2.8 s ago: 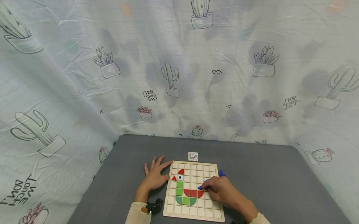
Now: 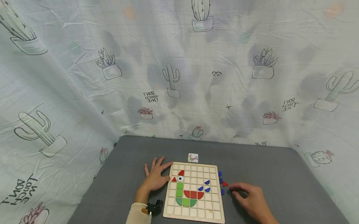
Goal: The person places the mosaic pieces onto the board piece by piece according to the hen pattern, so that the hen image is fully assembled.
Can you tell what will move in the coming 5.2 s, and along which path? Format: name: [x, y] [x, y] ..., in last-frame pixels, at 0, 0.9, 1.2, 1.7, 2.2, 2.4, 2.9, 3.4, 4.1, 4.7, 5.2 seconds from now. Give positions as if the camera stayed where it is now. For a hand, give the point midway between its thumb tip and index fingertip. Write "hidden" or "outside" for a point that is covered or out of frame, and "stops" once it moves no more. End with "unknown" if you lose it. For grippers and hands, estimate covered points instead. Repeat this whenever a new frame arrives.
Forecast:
blue semicircle mosaic piece: [231, 190] [214, 193] [209, 196] stops
blue semicircle mosaic piece: [220, 174] [220, 174] [220, 174] [220, 174] [220, 174] [220, 174] [220, 174] [220, 173] [230, 179] stops
right hand: [230, 192] [211, 195] [206, 198] [204, 201] [203, 202] [204, 202] [212, 189] [219, 174] [229, 180] stops

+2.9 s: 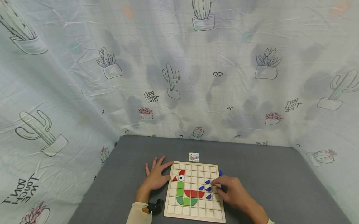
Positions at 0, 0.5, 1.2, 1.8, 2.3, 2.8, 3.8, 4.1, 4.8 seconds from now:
blue semicircle mosaic piece: [220, 173] [221, 173] [230, 179] [232, 180] [231, 182] [220, 181] [214, 182] stops
right hand: [212, 189] [220, 174] [230, 180] [231, 182] [228, 182] [217, 183] [210, 184] [215, 179] [220, 180]

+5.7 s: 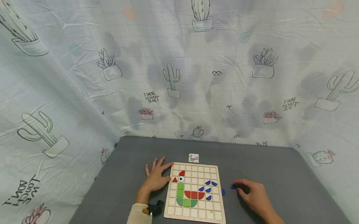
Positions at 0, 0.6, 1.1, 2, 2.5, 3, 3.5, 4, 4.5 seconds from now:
blue semicircle mosaic piece: [233, 187] [231, 186] [229, 186] [220, 190] [214, 190] stops
blue semicircle mosaic piece: [223, 192] [223, 192] [223, 192] hidden hidden hidden hidden [228, 194] [232, 200]
right hand: [235, 188] [230, 187] [228, 187] [216, 192] [211, 191] [211, 192] [219, 190] [226, 198] [231, 205]

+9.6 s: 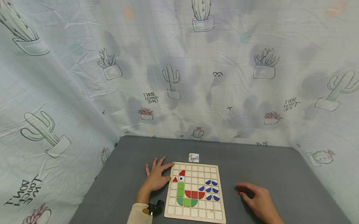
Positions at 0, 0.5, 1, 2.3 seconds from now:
red triangle mosaic piece: [239, 190] [229, 193] [199, 207] [186, 212]
right hand: [237, 192] [225, 195] [196, 210] [180, 217]

